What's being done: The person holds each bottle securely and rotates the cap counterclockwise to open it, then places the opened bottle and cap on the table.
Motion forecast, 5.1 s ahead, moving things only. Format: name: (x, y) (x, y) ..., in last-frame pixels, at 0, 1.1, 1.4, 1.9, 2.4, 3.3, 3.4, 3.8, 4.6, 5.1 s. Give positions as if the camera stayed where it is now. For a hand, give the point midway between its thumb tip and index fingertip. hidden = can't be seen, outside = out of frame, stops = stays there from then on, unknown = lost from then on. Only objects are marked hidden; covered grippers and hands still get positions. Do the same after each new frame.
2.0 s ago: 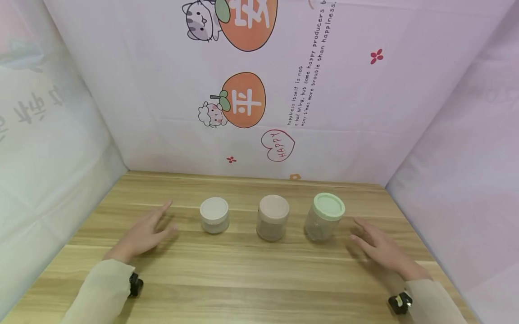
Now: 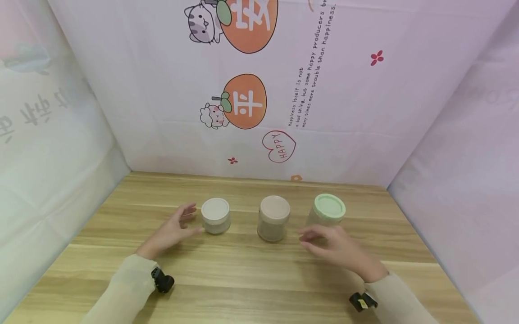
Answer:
left hand: (204, 216) (220, 214) stops
right hand: (306, 241) (256, 228) (239, 223) (222, 211) (217, 209) stops

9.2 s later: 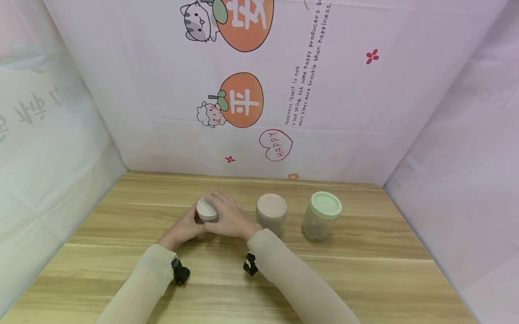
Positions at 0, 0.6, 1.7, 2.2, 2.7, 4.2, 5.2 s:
off-white jar lid: (210, 208) (210, 208) (210, 206) (210, 205) (212, 203) (218, 209) (219, 244)
right hand: (208, 210) (211, 206) (210, 203) (210, 202) (211, 200) (218, 207) (221, 242)

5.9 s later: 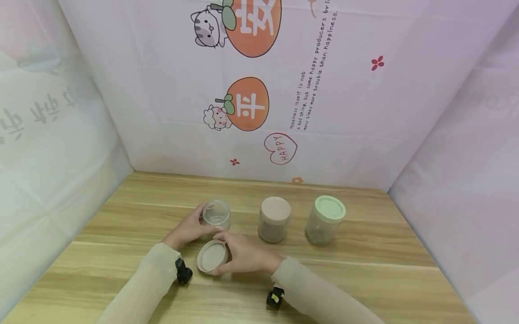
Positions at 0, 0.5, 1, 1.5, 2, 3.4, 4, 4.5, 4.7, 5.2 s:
left hand: (222, 216) (222, 215) (222, 216) (222, 215) (219, 212) (272, 214) (280, 217) stops
right hand: (217, 254) (216, 257) (220, 255) (237, 241) (251, 228) (279, 208) (280, 204) (278, 204) (278, 206) (277, 209)

